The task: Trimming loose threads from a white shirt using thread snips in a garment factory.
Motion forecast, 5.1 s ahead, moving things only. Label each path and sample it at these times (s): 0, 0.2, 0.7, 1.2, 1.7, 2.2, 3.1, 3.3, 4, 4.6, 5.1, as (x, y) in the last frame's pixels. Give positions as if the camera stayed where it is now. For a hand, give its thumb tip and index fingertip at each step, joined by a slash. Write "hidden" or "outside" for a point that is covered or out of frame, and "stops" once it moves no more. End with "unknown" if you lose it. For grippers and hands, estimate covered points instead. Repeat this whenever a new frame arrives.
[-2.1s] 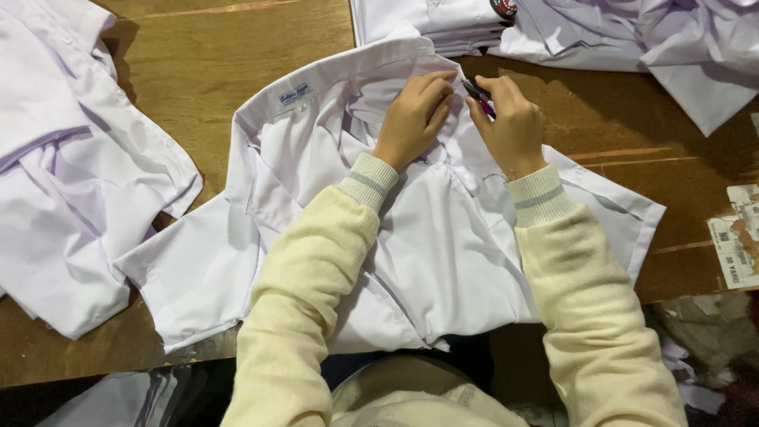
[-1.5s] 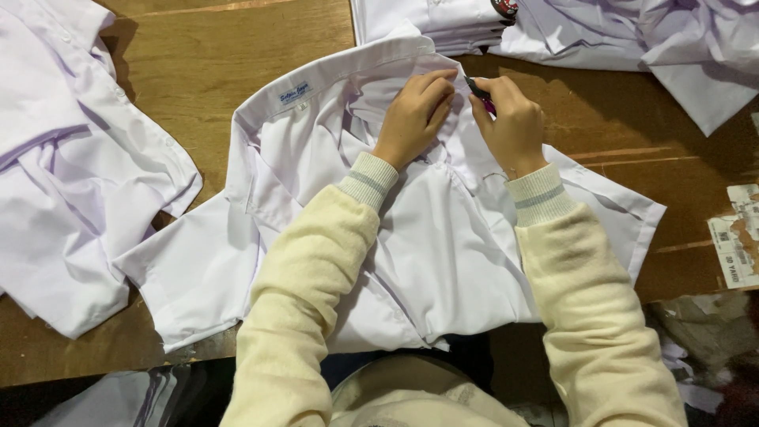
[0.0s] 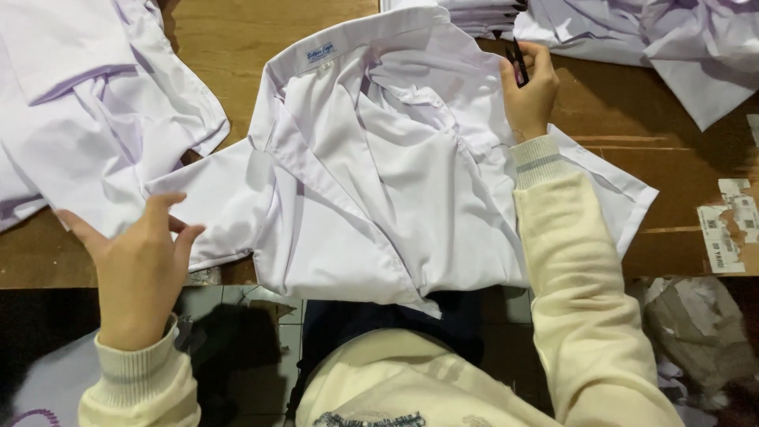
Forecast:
black and magenta thread snips: (518, 64) (518, 60) (507, 71) (521, 58) (447, 102) (487, 72) (473, 82) (463, 93) (474, 83) (473, 93) (480, 88)
left hand: (199, 232)/(176, 202) (205, 158)/(211, 107) (287, 64)/(294, 56) (317, 42)/(326, 16) (381, 87)/(376, 42) (341, 82)/(360, 53) (373, 46)/(365, 61) (375, 46)/(367, 63) (402, 99)/(395, 98) (374, 141)/(405, 139) (438, 207)/(444, 158)
right hand: (504, 61)/(516, 49) (503, 55)/(517, 42) (485, 76)/(500, 60) (512, 43)/(515, 48) (424, 109)/(437, 86) (471, 76)/(474, 80) (454, 78)/(461, 90) (445, 92)/(456, 99) (458, 79)/(464, 97) (452, 94)/(460, 100) (456, 92)/(460, 91)

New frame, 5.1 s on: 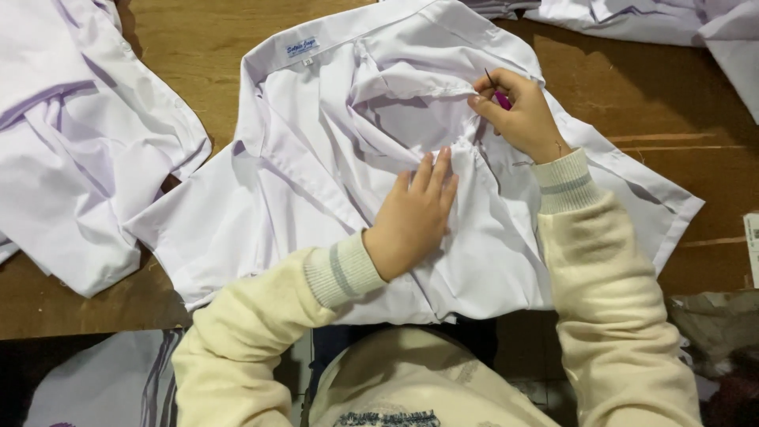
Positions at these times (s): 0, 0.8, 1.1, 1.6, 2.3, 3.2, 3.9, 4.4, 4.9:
black and magenta thread snips: (499, 94) (476, 135) (468, 151) (470, 158) (503, 131) (510, 129) (521, 123) (516, 125) (504, 121)
left hand: (449, 227)/(456, 174) (385, 98)/(389, 78) (405, 103)/(377, 78) (367, 59)/(365, 55) (365, 58)/(376, 62) (369, 117)/(372, 91) (354, 60)/(355, 58) (359, 62)/(359, 64) (373, 162)/(375, 145)
right hand: (470, 99)/(475, 96) (448, 141)/(453, 131) (452, 159)/(456, 147) (478, 149)/(471, 151) (482, 143)/(487, 125) (489, 139)/(494, 125) (493, 130)/(502, 122) (490, 129)/(497, 123) (486, 126)/(490, 121)

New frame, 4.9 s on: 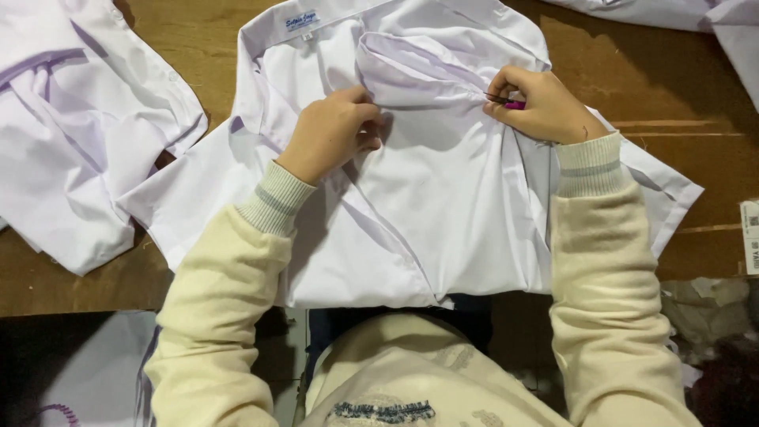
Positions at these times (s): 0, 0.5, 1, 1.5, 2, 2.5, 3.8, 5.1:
black and magenta thread snips: (506, 102) (505, 101) (503, 101) (503, 101) (503, 101) (504, 101) (529, 75) (507, 58)
left hand: (373, 142)/(375, 124) (375, 130)/(373, 132) (414, 180)/(411, 186) (407, 173)/(406, 175) unknown
right hand: (488, 107)/(492, 101) (485, 108)/(491, 102) (483, 109)/(490, 103) (484, 108)/(490, 102) (483, 109)/(490, 102) (482, 109)/(489, 103) (503, 83)/(520, 61) (511, 32)/(492, 20)

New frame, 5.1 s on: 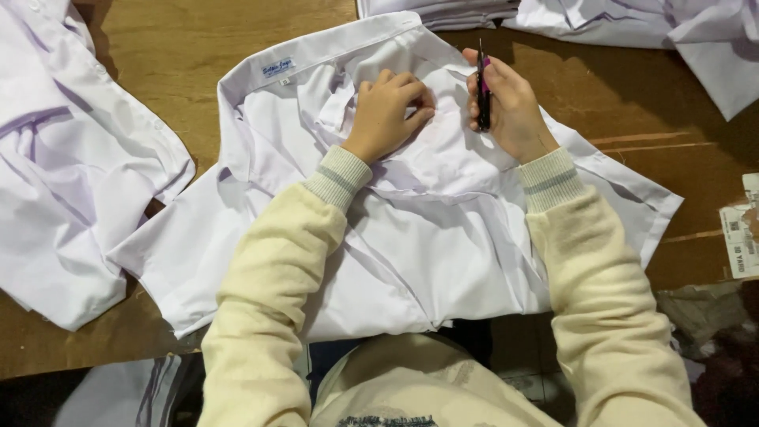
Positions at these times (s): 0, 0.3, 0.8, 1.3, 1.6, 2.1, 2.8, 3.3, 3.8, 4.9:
black and magenta thread snips: (483, 89) (482, 84) (478, 89) (480, 90) (511, 81) (503, 100) (493, 107) (483, 107) (481, 109) (492, 104)
left hand: (432, 109)/(426, 106) (427, 96)/(426, 101) (434, 106)/(427, 105) (435, 109)/(430, 103) (433, 101)/(431, 101) (430, 100)/(441, 97) (450, 102)/(445, 98) (454, 99)/(447, 97) (454, 100)/(446, 97) (443, 90)/(437, 91)
right hand: (484, 66)/(466, 53) (480, 74)/(469, 59) (473, 77)/(463, 68) (475, 79)/(470, 71) (495, 88)/(499, 68) (488, 111)/(488, 91) (485, 117)/(480, 102) (476, 116)/(473, 104) (474, 118)/(472, 107) (477, 113)/(476, 97)

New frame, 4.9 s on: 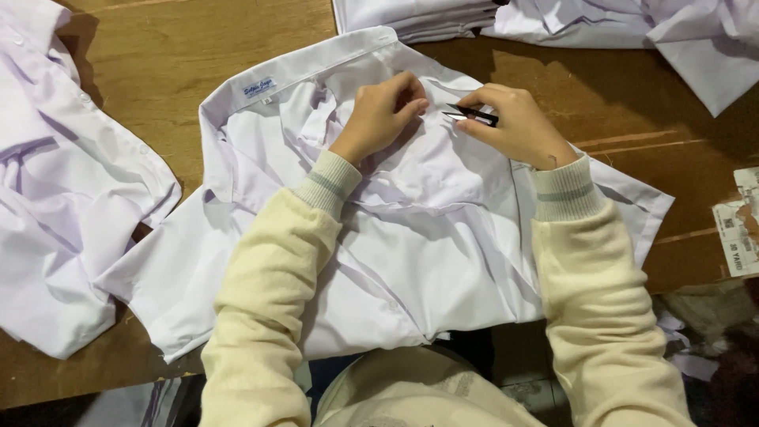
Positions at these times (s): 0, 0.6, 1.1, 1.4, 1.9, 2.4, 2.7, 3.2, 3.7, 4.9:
black and magenta thread snips: (472, 115) (436, 122) (432, 123) (432, 124) (441, 117) (446, 113) (444, 114) (467, 104) (474, 94) (449, 100)
left hand: (424, 103)/(418, 105) (417, 94)/(410, 89) (418, 96)/(411, 92) (418, 97)/(412, 93) (413, 84)/(405, 81) (267, 85)/(279, 80) (65, 24)/(64, 9) outside/(90, 4) (383, 81)/(389, 77) (399, 109)/(397, 104)
right hand: (458, 125)/(456, 109) (428, 130)/(428, 117) (423, 129)/(423, 121) (425, 128)/(423, 122) (429, 124)/(429, 116) (440, 118)/(435, 115) (436, 120)/(434, 116) (460, 93)/(453, 90) (475, 77)/(464, 76) (442, 105)/(441, 96)

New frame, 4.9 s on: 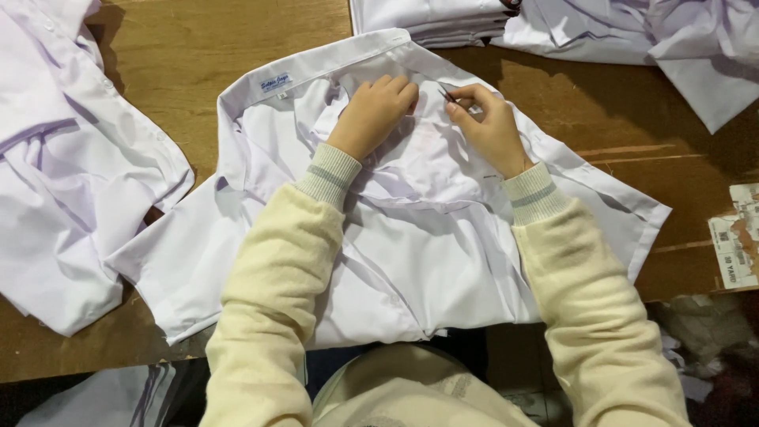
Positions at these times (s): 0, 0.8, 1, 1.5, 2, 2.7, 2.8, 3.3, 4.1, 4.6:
black and magenta thread snips: (455, 102) (442, 123) (442, 124) (441, 123) (451, 120) (455, 103) (456, 102) (509, 83) (507, 116) (506, 104)
left hand: (406, 110)/(405, 105) (408, 99)/(411, 103) (408, 99)/(410, 103) (406, 99)/(410, 103) (397, 90)/(404, 85) (121, 55)/(118, 34) (122, 54)/(102, 28) outside/(137, 0) (444, 110)/(436, 99) (439, 108)/(438, 101)
right hand: (448, 107)/(447, 98) (433, 131)/(436, 120) (433, 131)/(435, 120) (432, 130)/(435, 122) (438, 126)/(440, 114) (451, 111)/(451, 102) (451, 108)/(452, 99) (494, 85)/(506, 74) (488, 134)/(499, 125) (479, 112)/(499, 106)

